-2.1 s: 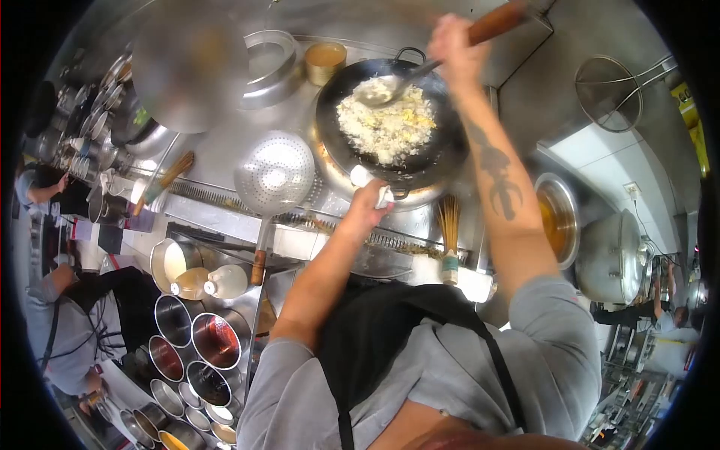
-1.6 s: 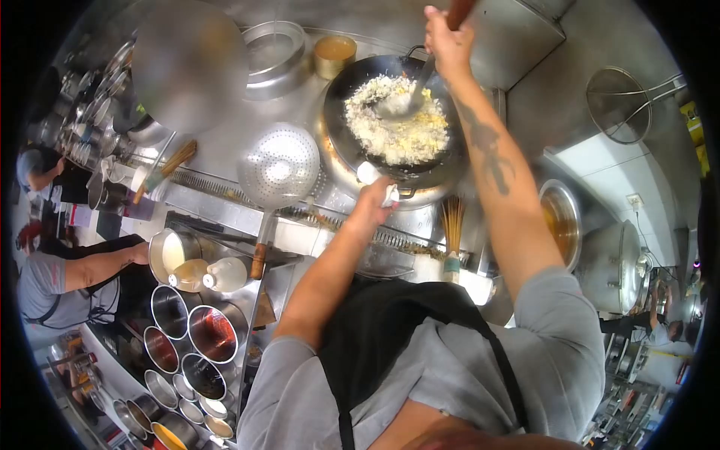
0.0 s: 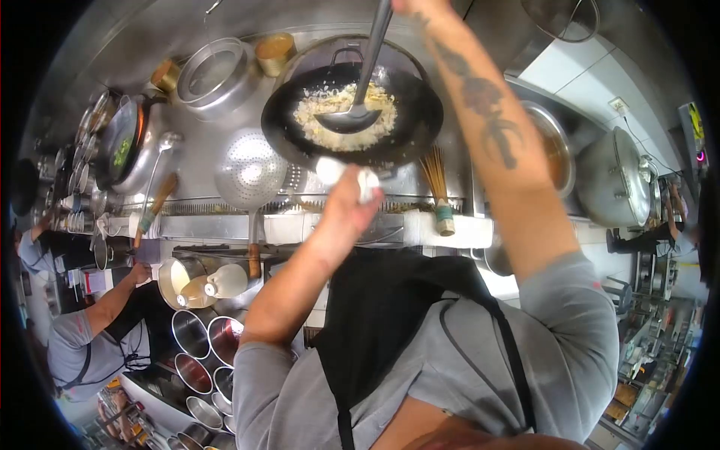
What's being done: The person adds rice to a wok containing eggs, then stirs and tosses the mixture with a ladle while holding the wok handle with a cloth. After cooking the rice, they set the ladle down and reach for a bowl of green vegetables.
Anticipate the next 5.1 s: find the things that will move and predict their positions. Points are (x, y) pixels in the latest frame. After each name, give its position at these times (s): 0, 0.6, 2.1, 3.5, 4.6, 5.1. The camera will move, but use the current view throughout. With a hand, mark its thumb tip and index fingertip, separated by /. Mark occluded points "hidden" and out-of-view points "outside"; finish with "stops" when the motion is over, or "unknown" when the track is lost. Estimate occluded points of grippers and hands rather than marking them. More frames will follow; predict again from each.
black wok: (352, 116) (348, 91) (350, 91) (350, 91) (352, 90) (351, 105)
metal ladle with wooden handle: (374, 47) (370, 41) (341, 63) (395, 19) (377, 31) (371, 52)
white cloth: (344, 177) (337, 153) (310, 323) (296, 252) (336, 153) (342, 174)
egg fried rice: (345, 117) (334, 88) (338, 101) (349, 92) (344, 92) (347, 115)
left hand: (354, 161)/(360, 161) (343, 143)/(350, 145) (322, 324)/(316, 321) (274, 236)/(303, 234) (347, 141)/(349, 145) (357, 176)/(363, 175)
right hand: outside outside/(369, 1) (320, 9)/(332, 17) outside outside/(358, 7) outside

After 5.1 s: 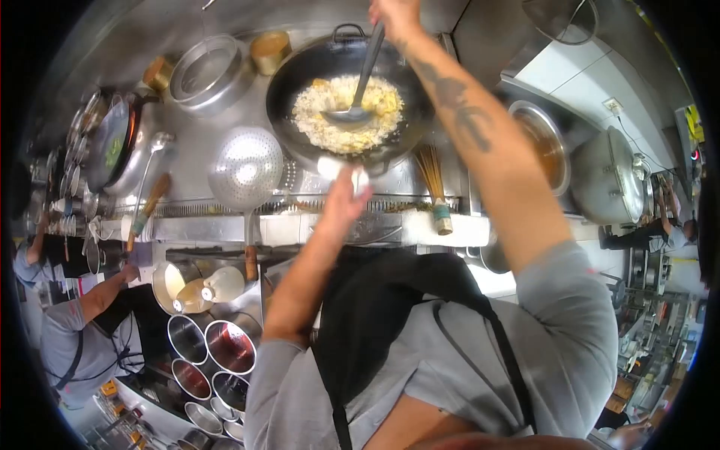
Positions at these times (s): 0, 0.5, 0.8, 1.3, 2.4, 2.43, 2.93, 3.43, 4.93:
black wok: (350, 103) (351, 112) (352, 117) (342, 89) (349, 91) (349, 90) (348, 112) (348, 116) (342, 90)
metal ladle with wooden handle: (372, 51) (386, 27) (400, 7) (367, 12) (363, 38) (367, 36) (385, 45) (372, 37) (354, 15)
white cloth: (341, 173) (342, 192) (343, 202) (332, 156) (335, 151) (334, 151) (341, 168) (340, 176) (333, 151)
egg fried rice: (347, 114) (342, 90) (339, 77) (323, 89) (338, 96) (338, 96) (340, 124) (342, 117) (333, 90)

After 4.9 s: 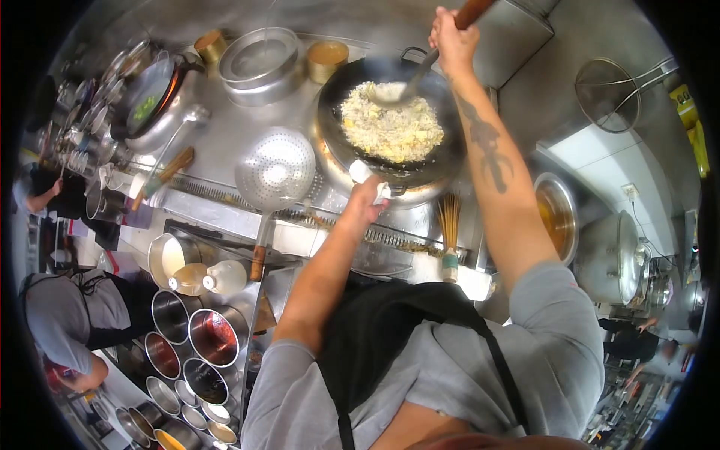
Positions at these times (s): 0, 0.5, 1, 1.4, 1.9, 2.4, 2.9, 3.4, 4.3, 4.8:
black wok: (393, 123) (390, 122) (394, 124) (399, 123) (401, 147) (402, 137) (403, 128) (394, 123) stops
metal ladle with wooden handle: (431, 58) (423, 66) (428, 84) (476, 87) (458, 104) (480, 95) (519, 82) (420, 87) (420, 77) (418, 93)
white cloth: (369, 180) (368, 180) (369, 179) (369, 180) (381, 201) (374, 192) (368, 185) (370, 180) stops
egg fried rice: (390, 124) (390, 125) (399, 132) (404, 132) (395, 162) (395, 144) (396, 129) (390, 126) stops
left hand: (380, 177)/(382, 178) (380, 175)/(382, 176) (380, 177)/(381, 177) (381, 176)/(381, 177) (396, 205)/(400, 205) unknown
right hand: (423, 18)/(426, 25) (419, 17)/(422, 28) (430, 43)/(435, 54) (484, 54)/(484, 62) (500, 30)/(497, 44) unknown

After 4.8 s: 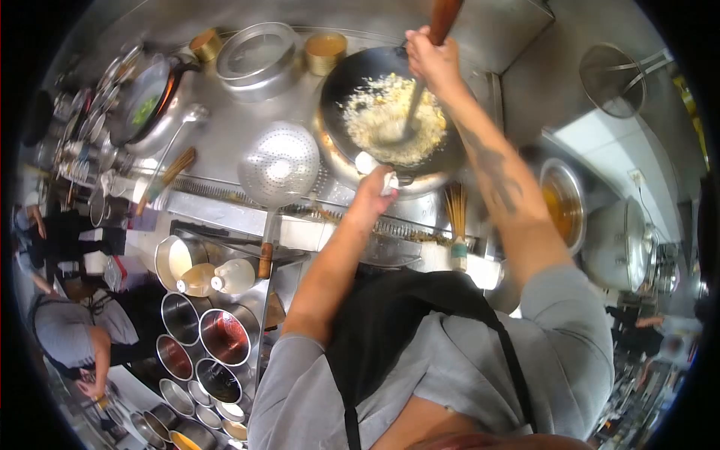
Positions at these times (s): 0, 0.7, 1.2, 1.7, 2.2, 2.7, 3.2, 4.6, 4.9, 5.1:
black wok: (394, 112) (404, 111) (404, 111) (400, 111) (403, 114) (406, 136) hidden (399, 110) stops
metal ladle with wooden handle: (421, 81) (503, 79) (475, 70) (413, 67) (464, 77) (444, 95) hidden (433, 54) (422, 61) (420, 76)
white cloth: (376, 171) (376, 172) (376, 172) (376, 172) (377, 170) (382, 199) hidden (370, 171) stops
egg fried rice: (393, 119) (401, 118) (402, 118) (401, 119) (405, 129) (400, 147) hidden (409, 111) (400, 113) (392, 115)
left hand: (389, 168)/(389, 170) (388, 168)/(389, 170) (387, 168)/(389, 170) (388, 167)/(389, 168) (389, 166)/(389, 167) (400, 212)/(401, 208) unknown
right hand: (410, 28)/(422, 39) (528, 42)/(527, 48) (494, 23)/(493, 31) (400, 22)/(407, 36) (458, 23)/(465, 36) (472, 15)/(469, 30) unknown

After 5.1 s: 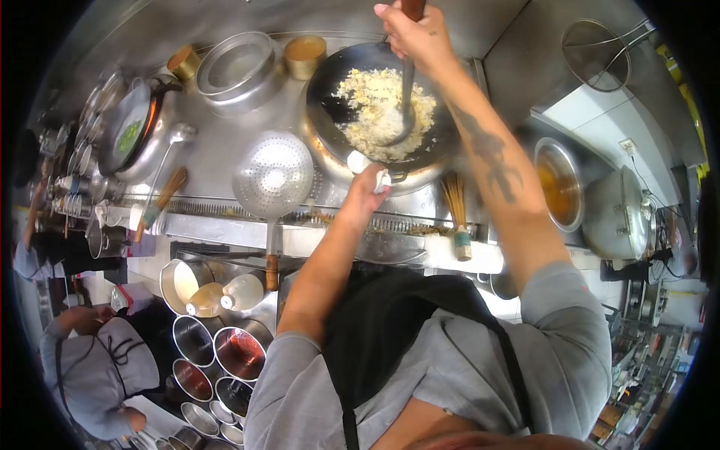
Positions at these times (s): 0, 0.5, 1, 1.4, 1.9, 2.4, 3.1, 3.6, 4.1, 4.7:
black wok: (382, 108) (390, 123) (390, 137) (391, 118) (386, 104) (384, 104) (390, 107) (390, 124) (395, 129) (390, 108)
metal ladle with wooden handle: (408, 72) (429, 80) (445, 70) (498, 51) (422, 53) (408, 49) (443, 90) (437, 76) (437, 92) (421, 75)
white cloth: (368, 170) (372, 185) (372, 196) (364, 186) (367, 168) (366, 168) (367, 168) (370, 213) (378, 187) (371, 172)
egg fried rice: (385, 115) (381, 140) (387, 135) (388, 114) (382, 103) (385, 108) (392, 116) (387, 128) (391, 137) (388, 114)
left hand: (381, 166)/(381, 167) (384, 200)/(388, 197) (387, 183)/(390, 182) (375, 185)/(381, 185) (378, 166)/(378, 167) (378, 164)/(378, 166) (378, 164)/(378, 165) (382, 212)/(382, 210) (387, 188)/(393, 186) (382, 166)/(384, 168)
right hand: (378, 14)/(393, 28) (456, 1)/(454, 12) outside outside (429, 7)/(432, 19) (396, 1)/(403, 12) (420, 50)/(428, 62) (446, 5)/(446, 21) (456, 15)/(453, 36) (428, 25)/(432, 36)

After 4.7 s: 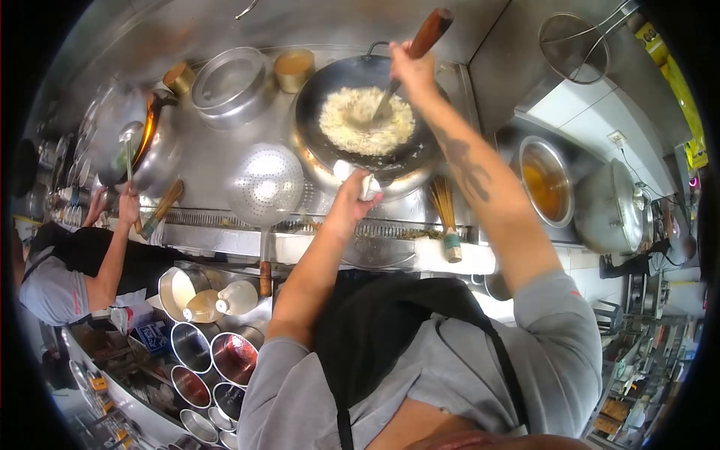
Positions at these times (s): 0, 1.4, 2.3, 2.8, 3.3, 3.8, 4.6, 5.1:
black wok: (372, 116) (365, 116) (375, 118) (378, 133) (373, 148) (373, 117) (363, 116) (364, 116)
metal ladle with wooden handle: (396, 81) (387, 56) (432, 75) (406, 90) (413, 87) (444, 45) (378, 73) (377, 84)
white cloth: (357, 178) (354, 177) (354, 177) (359, 193) (358, 205) (349, 177) stops
egg fried rice: (367, 120) (365, 119) (380, 122) (375, 149) (368, 147) (368, 113) (359, 117) (356, 120)
left hand: (367, 172)/(369, 173) (365, 170)/(367, 172) (366, 171)/(366, 171) (368, 208)/(371, 208) (368, 190)/(375, 189) (359, 173)/(362, 174) stops
right hand: (399, 33)/(404, 44) (378, 17)/(385, 27) (430, 39)/(431, 49) (416, 18)/(413, 34) (428, 0)/(432, 17) outside (374, 23)/(378, 29) (364, 43)/(373, 54)

